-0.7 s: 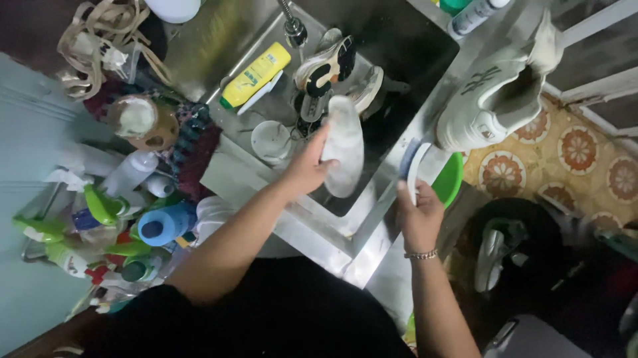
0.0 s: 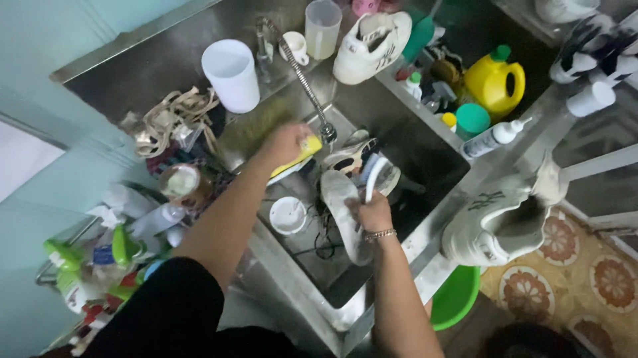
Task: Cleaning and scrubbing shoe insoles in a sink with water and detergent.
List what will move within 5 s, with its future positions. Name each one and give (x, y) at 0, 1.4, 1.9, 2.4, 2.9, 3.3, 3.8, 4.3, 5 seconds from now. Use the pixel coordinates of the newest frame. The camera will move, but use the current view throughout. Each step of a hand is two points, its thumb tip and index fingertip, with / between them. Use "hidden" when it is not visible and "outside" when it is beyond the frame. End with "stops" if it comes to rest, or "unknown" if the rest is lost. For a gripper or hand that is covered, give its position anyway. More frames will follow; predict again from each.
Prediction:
white shoe insole: (346, 214) (365, 187) (363, 188) (342, 173) (331, 163) (325, 166) (326, 155) (330, 156) (355, 175)
gray shoe insole: hidden (303, 189) (326, 167) (311, 164) (302, 158) (303, 151) (306, 140) (310, 141) (325, 173)
white scrub brush with blue bristles: (373, 177) (405, 174) (405, 172) (378, 162) (363, 149) (357, 148) (362, 144) (366, 148) (398, 164)
left hand: (305, 146)/(311, 137) (305, 176)/(306, 172) (320, 148)/(321, 144) (308, 141)/(307, 140) (297, 146)/(291, 142) (309, 137)/(306, 139) (320, 141)/(315, 132) (314, 137)/(317, 132) (328, 159)/(332, 149)
right hand: (346, 200)/(355, 202) (374, 182)/(382, 171) (372, 182)/(381, 168) (349, 170)/(358, 167) (336, 160)/(340, 156) (333, 158)/(342, 157) (336, 154)/(347, 153) (337, 161)/(345, 159) (362, 188)/(375, 181)

